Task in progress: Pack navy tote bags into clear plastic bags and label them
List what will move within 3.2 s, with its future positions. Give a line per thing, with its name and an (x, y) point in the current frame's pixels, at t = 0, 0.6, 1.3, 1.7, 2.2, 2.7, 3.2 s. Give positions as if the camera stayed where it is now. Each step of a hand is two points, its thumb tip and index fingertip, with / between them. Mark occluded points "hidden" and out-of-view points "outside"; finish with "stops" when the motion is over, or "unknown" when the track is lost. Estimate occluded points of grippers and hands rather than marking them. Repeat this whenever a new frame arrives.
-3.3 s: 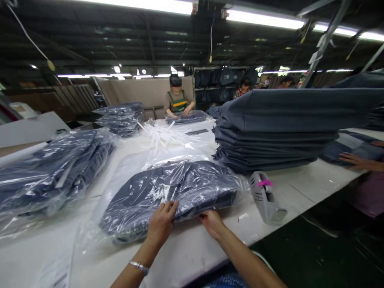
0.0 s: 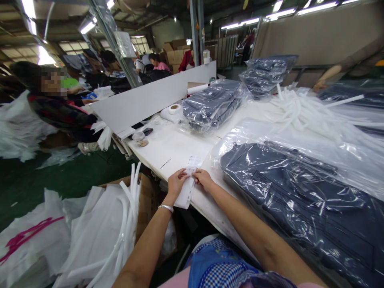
small white label sticker: (190, 172) (190, 173) (184, 165) (243, 179) (303, 185) (305, 188) (301, 189)
left hand: (188, 175)/(186, 169) (188, 174)/(186, 171) (183, 167)/(178, 162) (239, 185)/(239, 173) (301, 183)/(296, 168) (303, 185)/(304, 175) (296, 186)/(301, 176)
right hand: (192, 174)/(194, 174) (192, 173)/(193, 175) (202, 172)/(204, 166) (246, 180)/(244, 180) (314, 190)/(312, 188) (313, 190)/(313, 185) (308, 192)/(308, 186)

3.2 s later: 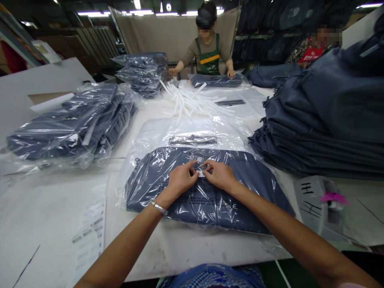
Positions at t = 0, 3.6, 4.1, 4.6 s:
navy tote bag: (336, 92) (336, 92) (336, 92) outside
left hand: (197, 173)/(197, 162) (206, 141)/(201, 125) unknown
right hand: (205, 173)/(204, 167) outside unknown

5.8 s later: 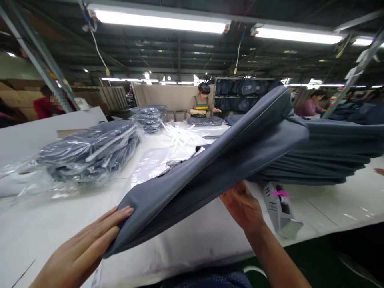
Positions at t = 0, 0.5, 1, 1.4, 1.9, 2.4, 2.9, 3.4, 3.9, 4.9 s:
navy tote bag: (216, 168) (198, 248) (199, 254) (206, 252) (207, 249) (217, 245) (221, 245) (220, 245) (218, 246) (223, 251)
black hang tag: hidden (180, 188) (180, 188) (180, 188) (180, 188) (180, 188) (157, 205) (151, 204) (141, 217) (157, 262)
left hand: (104, 242)/(122, 230) outside (136, 253)/(149, 247) (195, 192)/(196, 186) (193, 181)/(190, 176) (201, 251)/(209, 249) (179, 250)/(185, 213) (158, 206)/(156, 189) (151, 208)/(146, 203) (154, 260)/(144, 263)
right hand: (231, 190)/(232, 175) outside (190, 243)/(181, 225) (191, 245)/(183, 227) (192, 243)/(184, 228) (207, 248)/(206, 241) (197, 245)/(191, 238) (197, 241)/(192, 238) (200, 239)/(194, 236) (203, 244)/(195, 241)

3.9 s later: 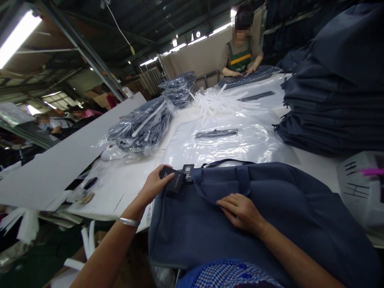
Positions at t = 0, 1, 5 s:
navy tote bag: (249, 216) (254, 222) (213, 189)
black hang tag: (173, 179) (185, 214) hidden
left hand: (175, 173)/(173, 169) (179, 213)/(174, 213) (204, 229)/(216, 241)
right hand: (224, 207)/(217, 202) (226, 212)/(217, 207) (185, 224)/(179, 203)

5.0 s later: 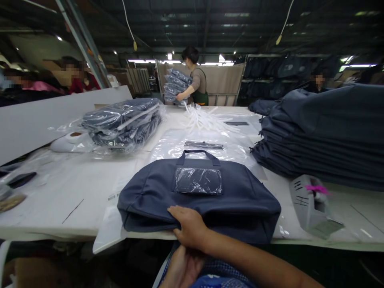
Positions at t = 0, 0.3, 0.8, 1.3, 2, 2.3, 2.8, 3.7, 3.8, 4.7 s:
left hand: (196, 237)/(206, 251) (185, 202)/(188, 201) (189, 235)/(196, 213) (180, 177)/(184, 177) (195, 196)/(199, 198) (199, 152)/(199, 155) (199, 164)/(197, 165) (200, 156)/(200, 152) (197, 154)/(199, 151) (166, 154)/(171, 153)
right hand: (172, 235)/(167, 211) (184, 231)/(180, 227) (214, 225)/(202, 209) (219, 198)/(211, 183) (224, 143)/(216, 149) (194, 182)/(190, 171) (196, 183)/(192, 174) (207, 157)/(204, 152) (213, 153)/(209, 151) (243, 159)/(238, 158)

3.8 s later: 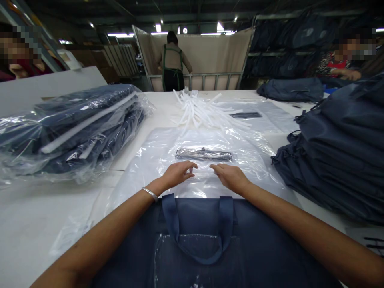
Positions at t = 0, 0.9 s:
left hand: (193, 174)/(195, 168) (146, 178)/(154, 172)
right hand: (217, 172)/(211, 167) (263, 179)/(254, 174)

